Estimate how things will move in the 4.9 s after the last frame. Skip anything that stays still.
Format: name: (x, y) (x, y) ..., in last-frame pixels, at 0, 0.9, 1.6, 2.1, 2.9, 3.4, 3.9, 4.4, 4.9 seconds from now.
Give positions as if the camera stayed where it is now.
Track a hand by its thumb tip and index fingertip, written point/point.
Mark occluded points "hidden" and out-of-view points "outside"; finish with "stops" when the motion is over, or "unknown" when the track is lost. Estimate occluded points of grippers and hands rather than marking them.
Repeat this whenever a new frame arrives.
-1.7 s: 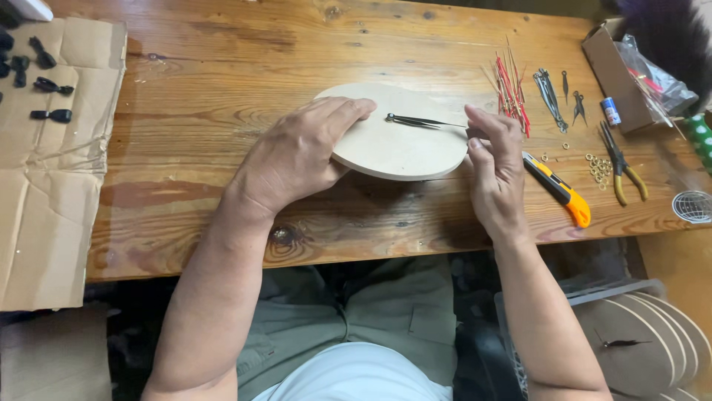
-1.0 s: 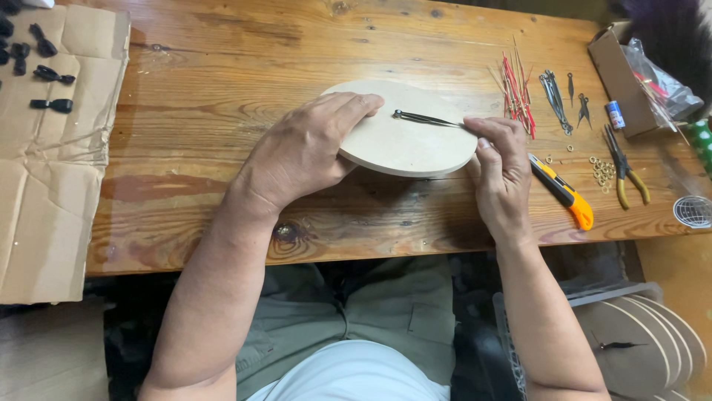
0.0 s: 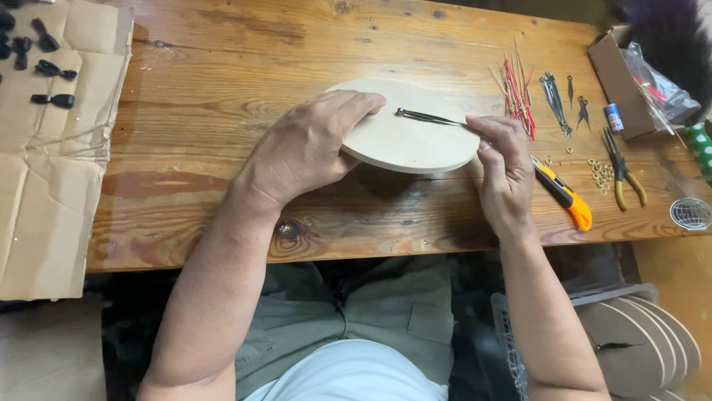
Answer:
round wooden clock face with black hands: (402, 125) (396, 148) stops
thin red clock second hand: hidden hidden (541, 58) (431, 100) (417, 171) (435, 150) (420, 143) (413, 143) (414, 143)
left hand: (354, 140)/(380, 104) (375, 217)/(386, 161) (393, 234)/(382, 162) (433, 164)/(432, 160) (396, 175)/(393, 188) (401, 142)/(396, 139) (389, 138)/(387, 135) stops
right hand: (484, 141)/(470, 123) (518, 117)/(532, 123) (539, 103)/(541, 117) (430, 171)/(435, 175) (422, 171)/(417, 171) (423, 144)/(420, 146) (409, 142)/(407, 140) stops

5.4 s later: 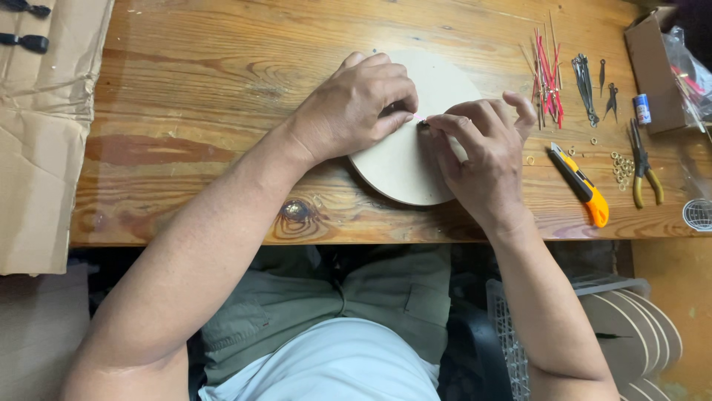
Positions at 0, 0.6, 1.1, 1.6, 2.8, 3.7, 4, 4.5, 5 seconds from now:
thin red clock second hand: (441, 124) hidden hidden hidden (451, 130) (462, 133) (461, 132) (456, 128) (450, 124)
left hand: (409, 119)/(406, 116) (417, 121)/(415, 119) (415, 122)/(409, 120) (417, 128)/(415, 120) (415, 124)/(415, 121) (427, 124)/(423, 123) stops
right hand: (435, 121)/(432, 125) (440, 124)/(428, 125) (440, 121)/(424, 123) (440, 125)/(425, 129) (486, 143)/(508, 114) (466, 141)/(477, 132) (448, 131)/(456, 128) (456, 126)/(456, 125) (460, 125)/(460, 121)

